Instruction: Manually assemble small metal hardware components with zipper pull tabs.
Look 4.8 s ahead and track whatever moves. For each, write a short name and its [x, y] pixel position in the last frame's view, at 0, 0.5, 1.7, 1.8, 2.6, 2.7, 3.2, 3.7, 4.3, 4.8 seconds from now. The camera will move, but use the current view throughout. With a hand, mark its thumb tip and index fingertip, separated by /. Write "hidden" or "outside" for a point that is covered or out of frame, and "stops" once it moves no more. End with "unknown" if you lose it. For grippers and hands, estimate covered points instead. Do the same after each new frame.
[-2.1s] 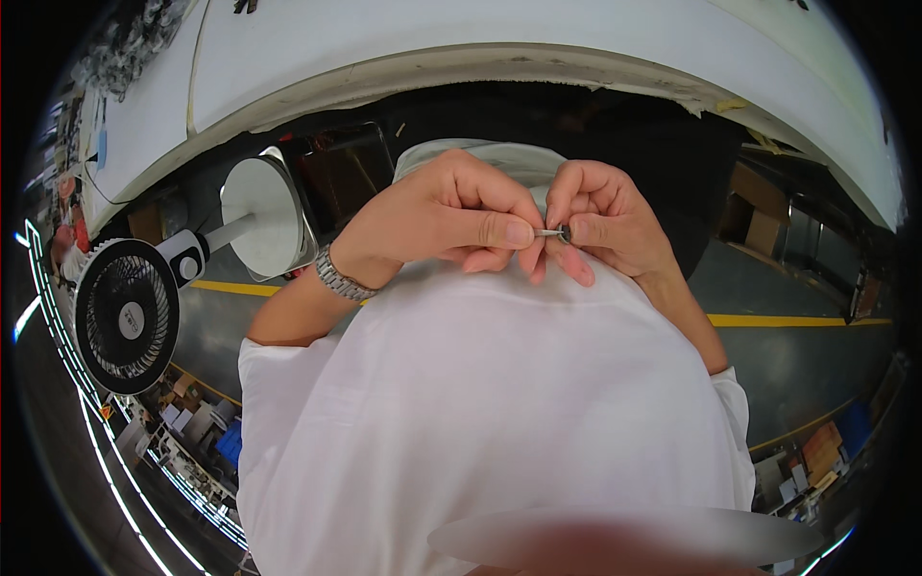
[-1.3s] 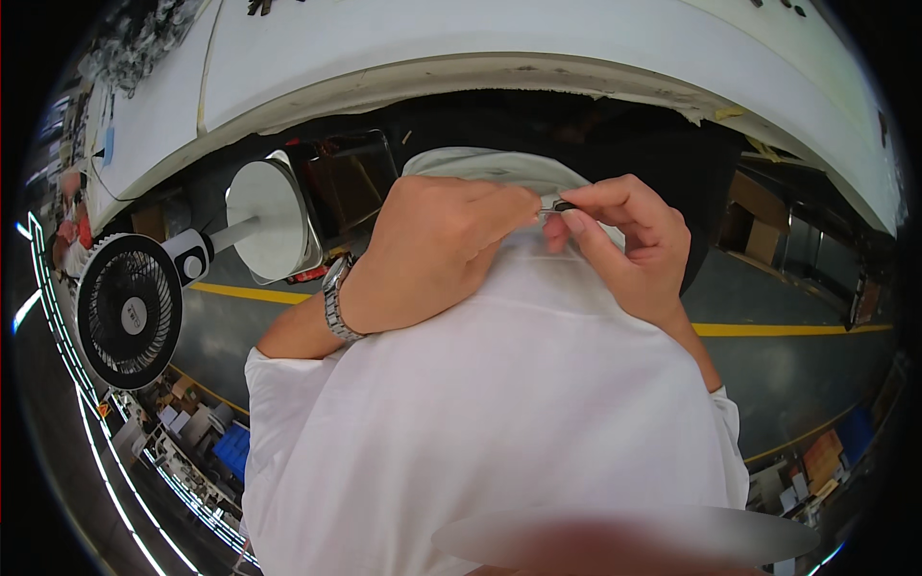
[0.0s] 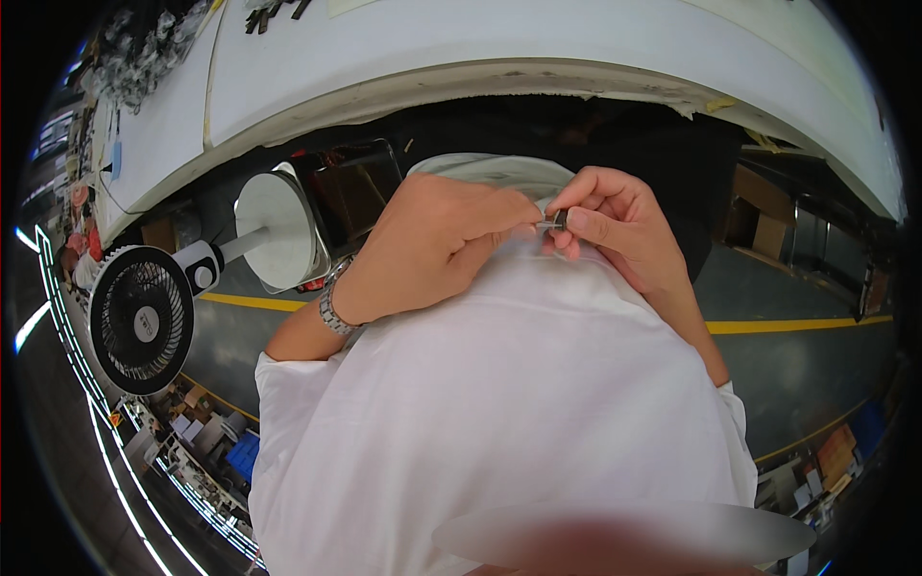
metal tweezers with yellow end: [542, 223] [539, 205] [530, 205] [530, 204] [537, 189] [538, 191] [573, 179] [499, 126] [530, 149] [536, 152]
small dark loop piece: [560, 219] [555, 201] [549, 204] [550, 205] hidden hidden hidden hidden hidden hidden
small dark loop piece: hidden hidden hidden hidden hidden hidden hidden [545, 131] [561, 170] [556, 168]
left hand: [512, 224]/[524, 214] [531, 210]/[531, 225] [526, 205]/[532, 234] [526, 206]/[532, 235] [531, 187]/[546, 211] [534, 193]/[547, 214] [560, 185]/[568, 203] [521, 127]/[535, 130] [548, 173]/[547, 172] [535, 166]/[532, 159]
right hand: [568, 212]/[557, 207] [561, 213]/[553, 188] [548, 227]/[550, 204] [549, 226]/[550, 204] outside outside outside [552, 108]/[556, 111] [562, 156]/[570, 155] [563, 162]/[561, 159]

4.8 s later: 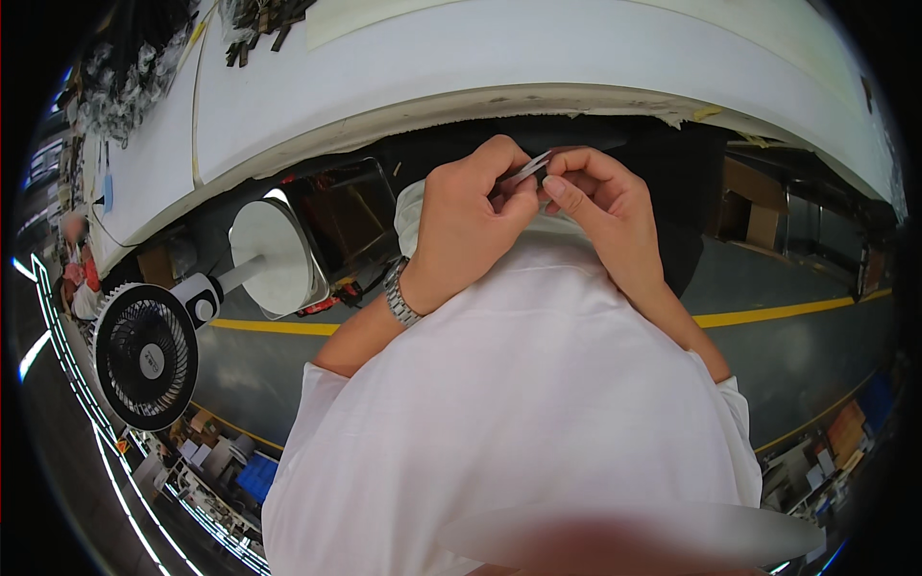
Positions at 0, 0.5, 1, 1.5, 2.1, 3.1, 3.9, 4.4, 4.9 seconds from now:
metal tweezers with yellow end: [524, 170] [542, 188] [529, 191] [521, 201] [500, 219] [465, 182] [497, 215] [478, 226] [543, 236]
small dark loop piece: [545, 184] [550, 185] [555, 186] [554, 220] [544, 225] [546, 179] [537, 220] [567, 249] [557, 230]
left hand: [524, 183]/[520, 177] [527, 189]/[533, 177] [538, 196]/[538, 181] [542, 213]/[540, 209] [534, 234]/[529, 228] [514, 170]/[525, 160] [524, 212]/[525, 204] [507, 228]/[504, 216] [530, 231]/[561, 220]
right hand: [552, 179]/[550, 175] [560, 169]/[543, 175] [560, 186]/[553, 186] [563, 210]/[560, 207] [551, 230]/[556, 222] [539, 169]/[537, 160] [547, 196]/[542, 195] [565, 193]/[526, 211] [566, 151]/[516, 174]

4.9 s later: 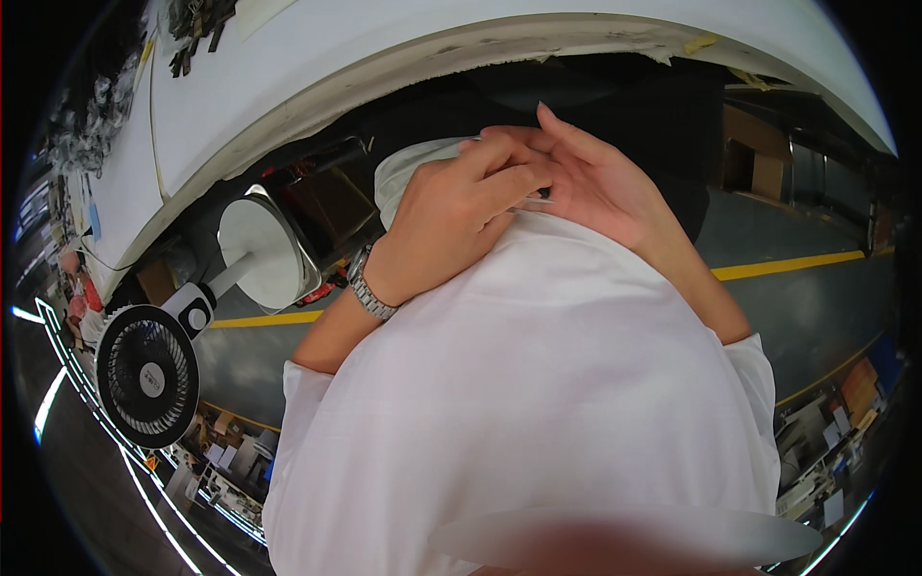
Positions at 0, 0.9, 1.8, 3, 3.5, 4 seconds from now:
metal tweezers with yellow end: [530, 200] [464, 163] [476, 167] [527, 163] [537, 159] [531, 145]
small dark loop piece: [545, 192] [523, 185] [531, 171] [551, 152] [546, 156] [541, 140]
left hand: [515, 196]/[547, 180] [514, 188]/[505, 183] [513, 180]/[512, 163] [506, 191]/[518, 151] [503, 197]/[525, 150] [501, 190]/[515, 148]
right hand: [546, 104]/[494, 135] [538, 195]/[531, 180] [550, 155]/[533, 177] [556, 165]/[553, 153] [543, 176]/[551, 165] [545, 160]/[546, 128]

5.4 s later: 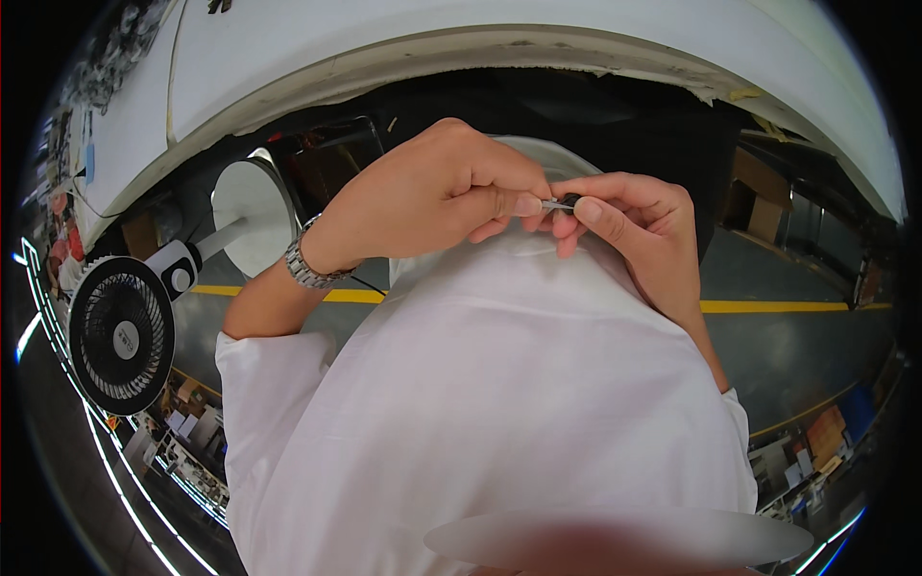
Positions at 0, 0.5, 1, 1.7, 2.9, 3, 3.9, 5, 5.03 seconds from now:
metal tweezers with yellow end: [549, 204] [550, 213] [533, 197] [530, 214] [520, 154] [521, 153] [528, 116] [535, 127] [536, 128]
small dark loop piece: [571, 202] [571, 211] [554, 190] [542, 209] [567, 160] [563, 161] [550, 115] [565, 129] [565, 130]
left hand: [524, 202]/[532, 211] [542, 219]/[536, 245] [511, 202]/[514, 210] [471, 229]/[504, 209] [544, 173]/[539, 151] [549, 173]/[542, 154] [548, 117]/[544, 87] [559, 135]/[559, 103] [558, 134]/[558, 104]
right hand: [581, 203]/[557, 186] [587, 204]/[556, 204] [575, 197]/[558, 174] [550, 207]/[537, 203] [580, 172]/[574, 158] [574, 173]/[569, 159] [555, 116]/[545, 101] [576, 129]/[559, 118] [575, 129]/[559, 118]

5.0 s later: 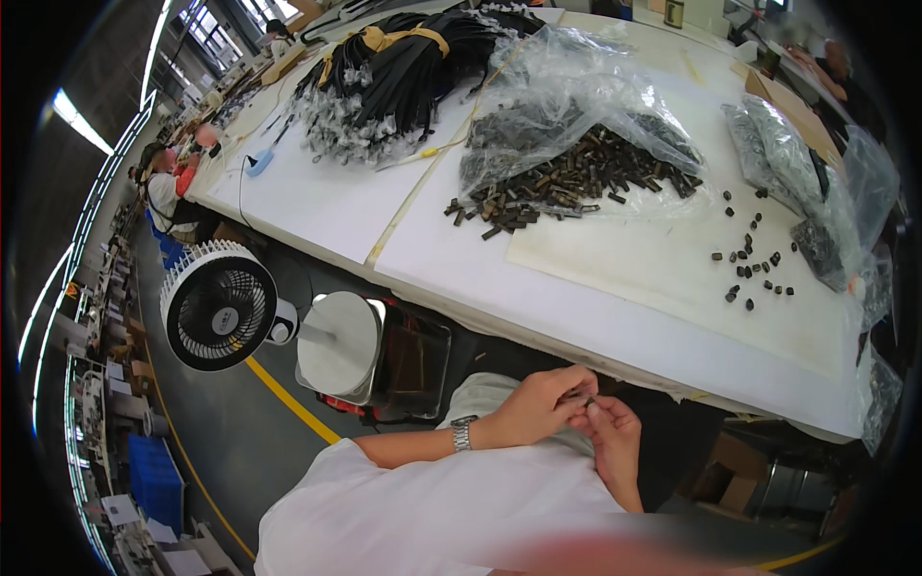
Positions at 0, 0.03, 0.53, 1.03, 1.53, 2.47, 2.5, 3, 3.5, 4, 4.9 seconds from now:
left hand: [583, 406]/[591, 387] [583, 405]/[590, 387] [584, 404]/[588, 392] [588, 405]/[591, 393] [588, 401]/[590, 389] [575, 418]/[568, 416] [575, 418]/[568, 415] [575, 414]/[571, 410] [573, 416]/[567, 416] [577, 413]/[571, 410] [565, 415]/[564, 422]
right hand: [594, 405]/[587, 396] [594, 405]/[587, 396] [597, 402]/[585, 402] [602, 403]/[587, 403] [601, 403]/[589, 403] [583, 421]/[582, 412] [582, 420]/[581, 412] [586, 420]/[584, 412] [578, 425]/[581, 414] [585, 419]/[586, 410] [587, 419]/[585, 415]

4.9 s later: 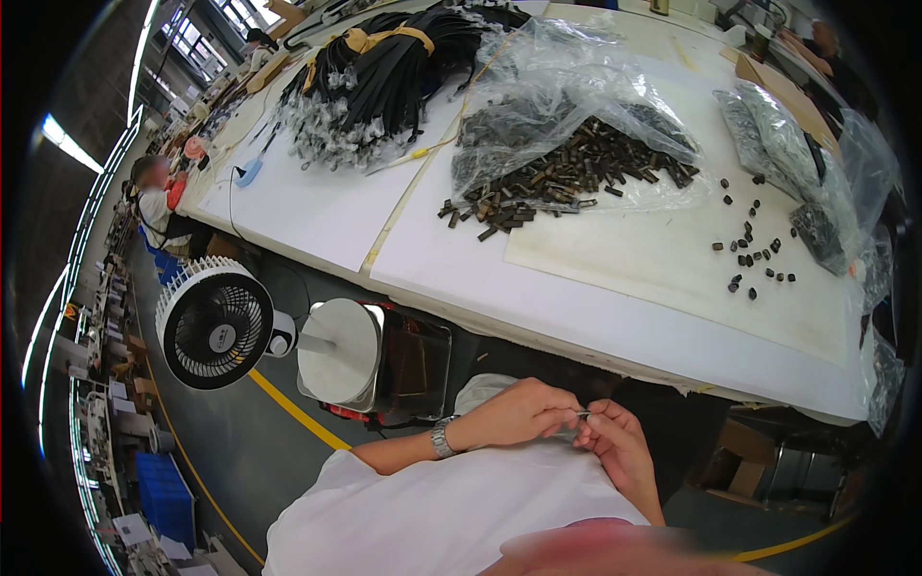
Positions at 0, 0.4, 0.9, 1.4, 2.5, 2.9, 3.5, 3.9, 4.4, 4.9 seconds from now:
small dark loop piece: [585, 415] [583, 414] [583, 413] [587, 413] [589, 413] [586, 418] [586, 410] [694, 354] hidden hidden
left hand: [572, 413]/[571, 420] [571, 415]/[570, 421] [573, 415]/[571, 420] [572, 418]/[564, 420] [575, 413]/[569, 423] [578, 422]/[569, 434] [574, 401]/[565, 425] [573, 410]/[573, 420] [598, 182]/[590, 172] [593, 179]/[593, 174]
right hand: [594, 416]/[591, 412] [590, 418]/[588, 413] [590, 417]/[589, 413] [594, 415]/[592, 406] [595, 419]/[589, 407] [586, 428]/[585, 419] [587, 422]/[585, 402] [690, 361]/[695, 345] [683, 356]/[692, 330] [616, 412]/[617, 395]

